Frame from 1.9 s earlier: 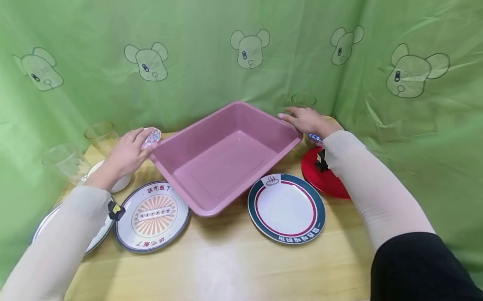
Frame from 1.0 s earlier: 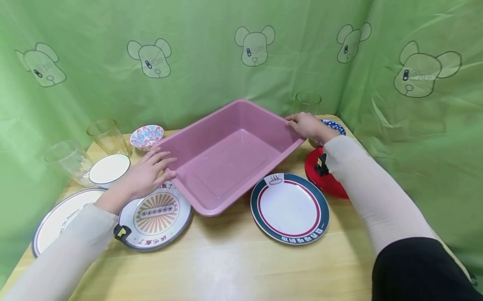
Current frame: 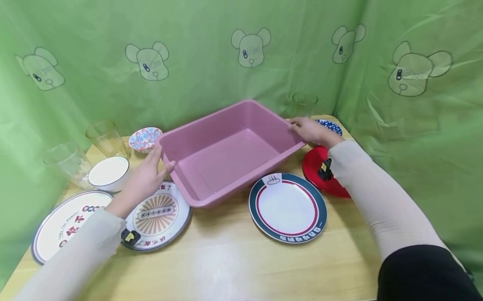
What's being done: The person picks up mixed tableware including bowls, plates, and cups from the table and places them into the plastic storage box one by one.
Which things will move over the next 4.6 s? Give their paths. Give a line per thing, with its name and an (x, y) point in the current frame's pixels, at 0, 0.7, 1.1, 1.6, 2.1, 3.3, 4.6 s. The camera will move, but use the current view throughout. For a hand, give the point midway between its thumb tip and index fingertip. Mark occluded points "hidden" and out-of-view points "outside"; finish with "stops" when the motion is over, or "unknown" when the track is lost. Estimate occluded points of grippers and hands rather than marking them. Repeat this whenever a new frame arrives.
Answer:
left hand: (181, 152) (184, 149) (181, 145) (182, 149) (183, 147) (178, 140) (174, 143)
right hand: (298, 126) (299, 127) (299, 127) (300, 129) (300, 130) (299, 136) (296, 140)

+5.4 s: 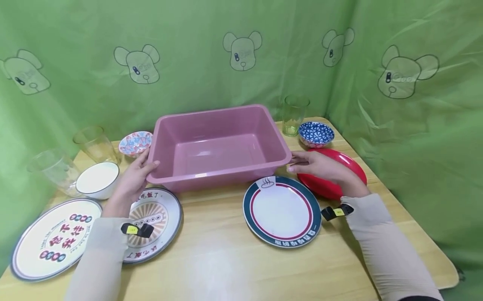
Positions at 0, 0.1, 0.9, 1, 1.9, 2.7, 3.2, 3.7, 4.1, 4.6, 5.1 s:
white plate with teal and red rim: (282, 212) (282, 212) (282, 212) (282, 212) (284, 214) (288, 213) (290, 204) (280, 188) (268, 166) (254, 140) (244, 132)
left hand: (167, 153) (167, 153) (167, 155) (167, 154) (166, 154) (167, 154) (169, 157) (172, 159) (173, 160) (167, 151) (177, 133)
right hand: (299, 162) (297, 166) (296, 181) (296, 180) (298, 183) (304, 178) (308, 170) (302, 154) (300, 137) (291, 121) (283, 112)

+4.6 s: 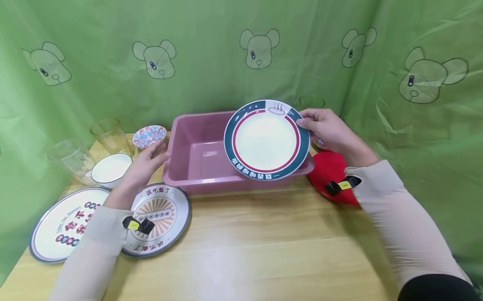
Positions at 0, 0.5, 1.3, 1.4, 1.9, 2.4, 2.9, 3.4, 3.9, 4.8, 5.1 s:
white plate with teal and red rim: (267, 140) (257, 130) (241, 117) (238, 117) (232, 116) (229, 118) (229, 129) (228, 137) (226, 147) (224, 156) (223, 157)
left hand: (179, 146) (190, 129) (206, 107) (206, 105) (212, 102) (213, 106) (214, 116) (214, 128) (210, 139) (209, 145) (210, 145)
right hand: (306, 122) (297, 112) (282, 105) (280, 105) (271, 105) (267, 109) (264, 118) (262, 128) (261, 140) (261, 151) (261, 152)

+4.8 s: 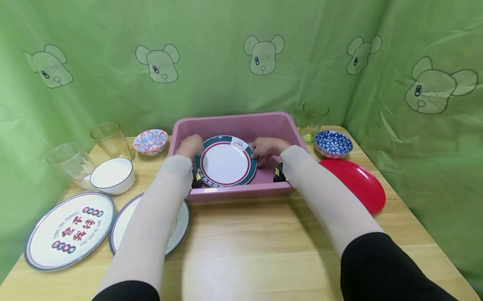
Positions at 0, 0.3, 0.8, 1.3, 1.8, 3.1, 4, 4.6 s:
left hand: (211, 151) (211, 151) (214, 152) (217, 154) (219, 147) (209, 130) (186, 145) (186, 152)
right hand: (263, 157) (263, 158) (262, 158) (261, 157) (263, 146) (287, 129) (310, 135) (329, 141)

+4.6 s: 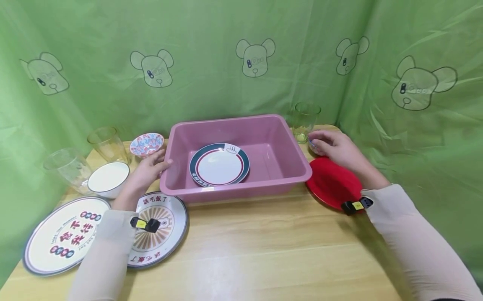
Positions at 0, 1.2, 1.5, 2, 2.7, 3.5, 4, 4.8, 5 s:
right hand: (321, 139) (354, 146) (359, 150) (364, 159) (368, 165) (365, 173) (366, 175) (365, 168) (365, 165)

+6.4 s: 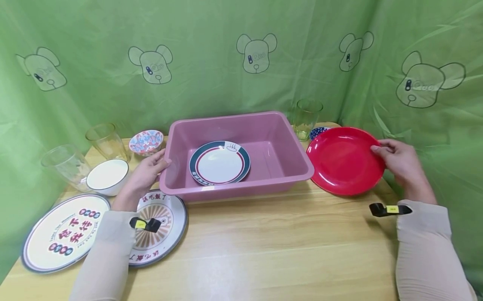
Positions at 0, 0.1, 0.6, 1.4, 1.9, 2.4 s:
red plate: (346, 161) (347, 159) (352, 146) (351, 133) (343, 127) (332, 121)
left hand: (182, 153) (181, 153) (182, 153) (182, 153) (179, 147) (177, 140)
right hand: (380, 146) (382, 144) (393, 135) (393, 118) (384, 112) (373, 104)

